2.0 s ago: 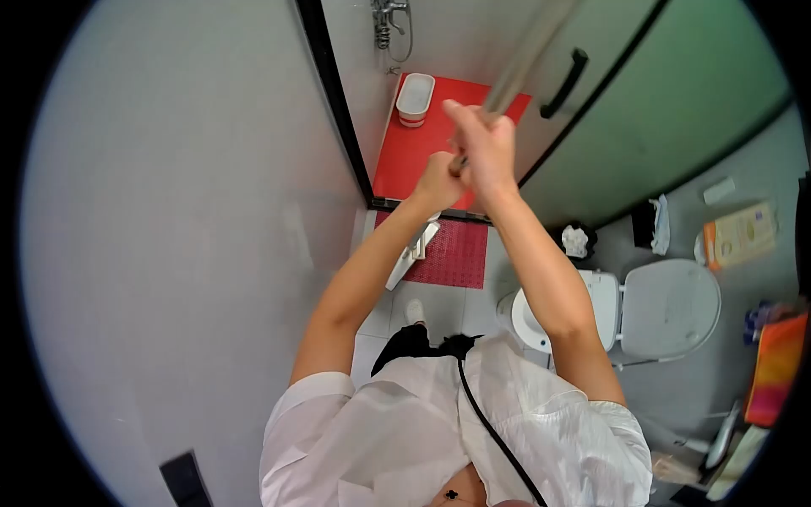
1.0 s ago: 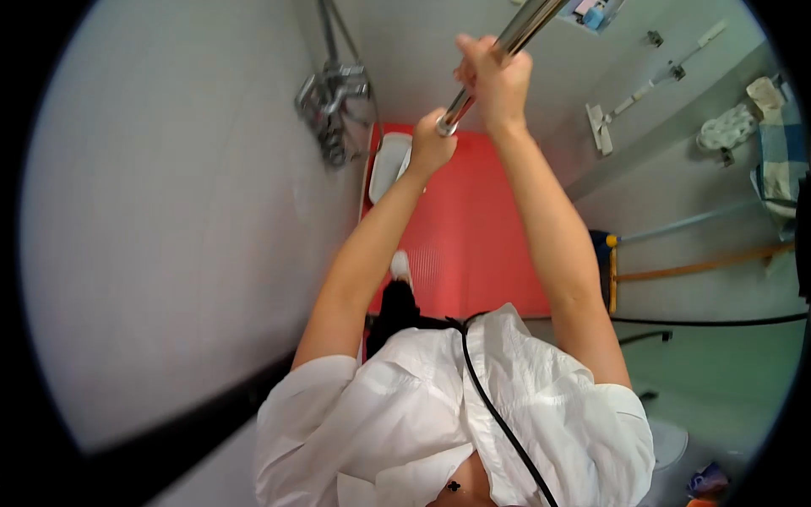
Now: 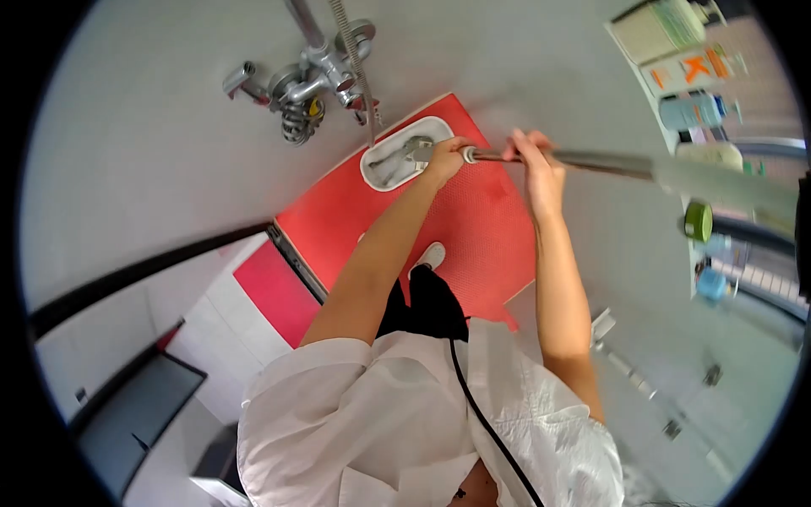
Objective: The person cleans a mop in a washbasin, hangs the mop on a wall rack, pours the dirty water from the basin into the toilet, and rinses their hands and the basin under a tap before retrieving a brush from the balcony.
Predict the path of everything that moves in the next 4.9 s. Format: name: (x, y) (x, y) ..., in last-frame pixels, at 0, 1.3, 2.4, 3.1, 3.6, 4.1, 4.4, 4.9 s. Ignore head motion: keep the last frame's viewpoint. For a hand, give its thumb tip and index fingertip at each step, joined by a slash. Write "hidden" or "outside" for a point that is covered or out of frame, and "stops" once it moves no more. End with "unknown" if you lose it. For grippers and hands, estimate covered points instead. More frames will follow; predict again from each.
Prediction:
flat mop with steel pole: (471, 155) (484, 253) (507, 309) (504, 301) (493, 286) (495, 286) (479, 268) (484, 270)
left hand: (463, 152)/(467, 143) (503, 259)/(500, 260) (517, 306)/(518, 312) (516, 301)/(506, 299) (486, 261)/(472, 258) (506, 289)/(492, 282) (489, 272)/(476, 266) (493, 272)/(476, 263)
right hand: (520, 129)/(523, 153) (518, 316)/(526, 327) (530, 358)/(535, 364) (530, 347)/(531, 360) (550, 389)/(550, 403) (529, 352)/(530, 366) (534, 379)/(534, 391) (536, 381)/(537, 397)

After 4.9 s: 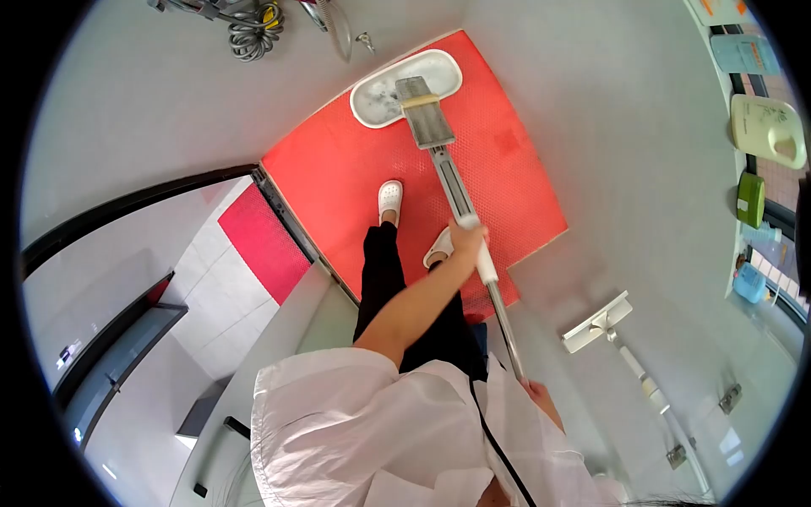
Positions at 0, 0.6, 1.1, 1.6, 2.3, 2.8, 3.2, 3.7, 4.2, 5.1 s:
flat mop with steel pole: (470, 223) (492, 256) (468, 220) (436, 179) (448, 214) (485, 279) (475, 288) (459, 248) (472, 269) (459, 238)
left hand: (483, 229)/(464, 215) (509, 267)/(494, 256) (486, 229)/(473, 222) (453, 192)/(436, 190) (466, 226)/(448, 221) (502, 285)/(489, 280) (495, 295)/(491, 297) (475, 254)/(472, 257) (473, 239)/(470, 238) (456, 200)/(453, 202)
right hand: (522, 380)/(521, 400) (500, 350)/(513, 345) (485, 355)/(506, 360) (453, 285)/(476, 287) (463, 324)/(469, 332) (499, 386)/(501, 394) (491, 376)/(497, 389) (504, 398)/(500, 409) (513, 411)/(509, 422) (530, 461)/(527, 472)

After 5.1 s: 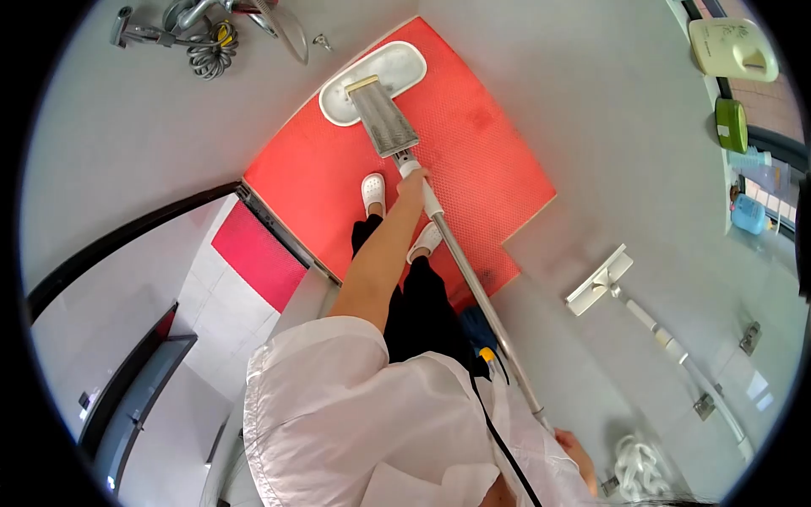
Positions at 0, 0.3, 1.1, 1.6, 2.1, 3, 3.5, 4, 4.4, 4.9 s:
flat mop with steel pole: (435, 210) (462, 183) (349, 19) (492, 42) (524, 207) (509, 253) (505, 248) (460, 240) (509, 201) (551, 188)
left hand: (430, 176)/(427, 179) (447, 151)/(445, 154) (404, 2)/(418, 12) (557, 43)/(566, 68) (552, 227)/(526, 224) (529, 272)/(522, 274) (535, 267)/(526, 269) (486, 251)/(482, 253) (481, 162)/(486, 166) (466, 142)/(476, 143)
right hand: (548, 430)/(547, 443) (603, 353)/(619, 355) outside unknown

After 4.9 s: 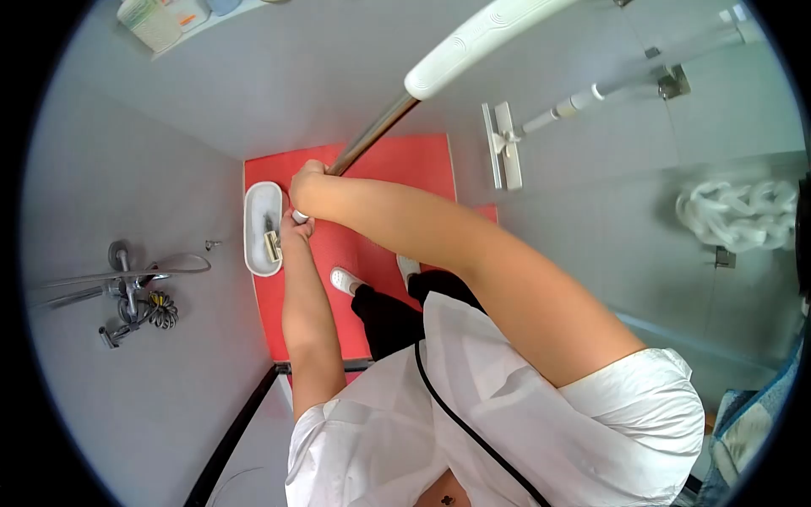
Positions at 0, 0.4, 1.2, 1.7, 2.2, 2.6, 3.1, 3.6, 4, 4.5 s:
flat mop with steel pole: (340, 167) (325, 230) (332, 244) (256, 234) (225, 220) (190, 239) (175, 249) (202, 257) (218, 251) (298, 235)
left hand: (291, 208)/(297, 201) (310, 224)/(313, 223) (322, 235)/(326, 239) (274, 206)/(277, 208) (256, 192)/(258, 196) (211, 213)/(214, 215) (193, 217)/(199, 218) (220, 234)/(223, 237) (234, 229)/(238, 231) (302, 219)/(305, 225)
right hand: (318, 211)/(314, 199) (346, 233)/(349, 228) (369, 244)/(391, 236) (403, 256)/(422, 231) (203, 246)/(191, 242) (160, 257)/(146, 252) (136, 269)/(120, 265) (182, 269)/(169, 262) (205, 263)/(196, 255) (311, 249)/(315, 234)

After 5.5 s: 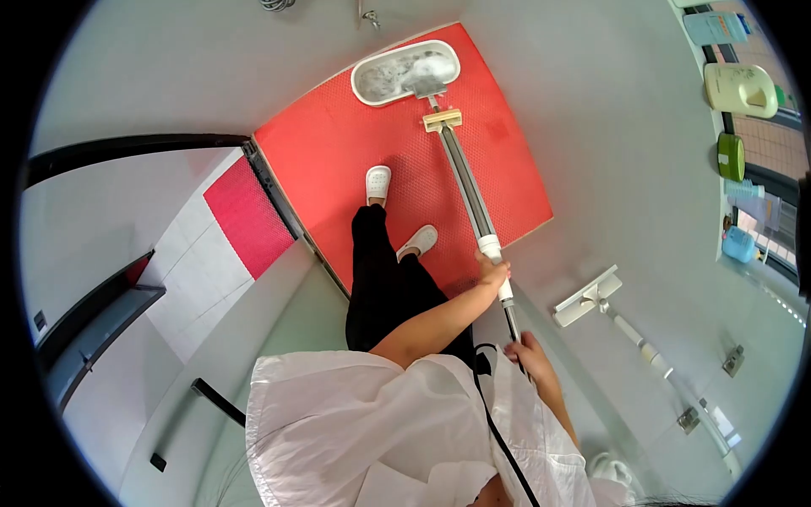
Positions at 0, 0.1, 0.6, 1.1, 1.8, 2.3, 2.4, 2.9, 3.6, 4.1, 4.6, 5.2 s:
flat mop with steel pole: (489, 246) (487, 246) (469, 228) (452, 206) (453, 236) (449, 185) (466, 181) (581, 208) (643, 295) (659, 323) (632, 308) (625, 292)
left hand: (507, 263)/(487, 250) (505, 263)/(487, 253) (489, 245)/(482, 243) (463, 176)/(460, 177) (484, 215)/(471, 209) (472, 130)/(469, 130) (500, 133)/(496, 135) (626, 202)/(619, 201) (690, 305)/(692, 298) (721, 337)/(725, 331) (696, 298)/(701, 298) (404, 174)/(399, 168)
right hand: (511, 342)/(513, 347) (501, 329)/(506, 336) (505, 354)/(506, 368) (530, 443)/(531, 454) (499, 320)/(500, 344) (567, 462)/(579, 463) (641, 466)/(659, 447) unknown

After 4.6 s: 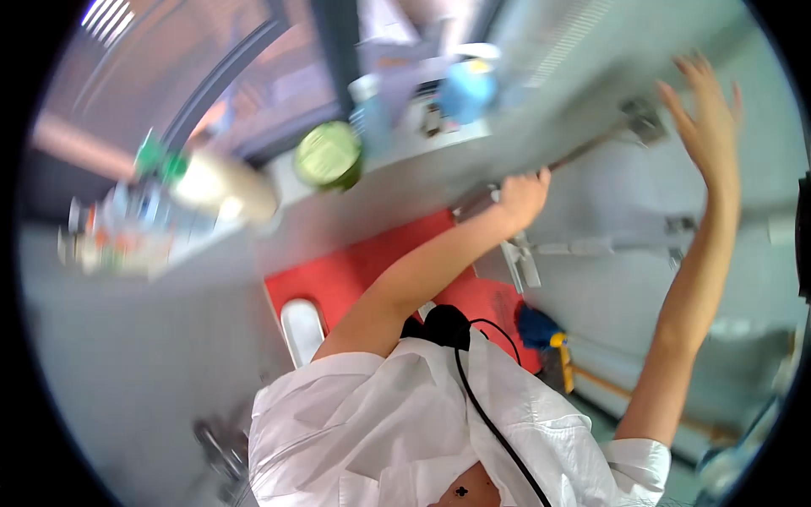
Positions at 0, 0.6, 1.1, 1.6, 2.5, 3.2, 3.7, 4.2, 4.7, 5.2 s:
flat mop with steel pole: (553, 167) (532, 174) (532, 174) (532, 174) hidden hidden hidden hidden hidden hidden
white oval plastic basin: (302, 332) (302, 332) (302, 332) (308, 339) (330, 361) (354, 456) outside outside outside outside
left hand: (531, 193)/(534, 177) (379, 404)/(376, 403) (330, 402)/(322, 400) (314, 375)/(318, 384) (325, 402)/(335, 409) (378, 493)/(384, 491) outside outside outside (521, 500)/(519, 497)
right hand: (671, 91)/(673, 68) outside (280, 392)/(278, 386) (292, 313)/(292, 299) (317, 317)/(318, 309) (315, 427)/(311, 421) outside outside outside outside

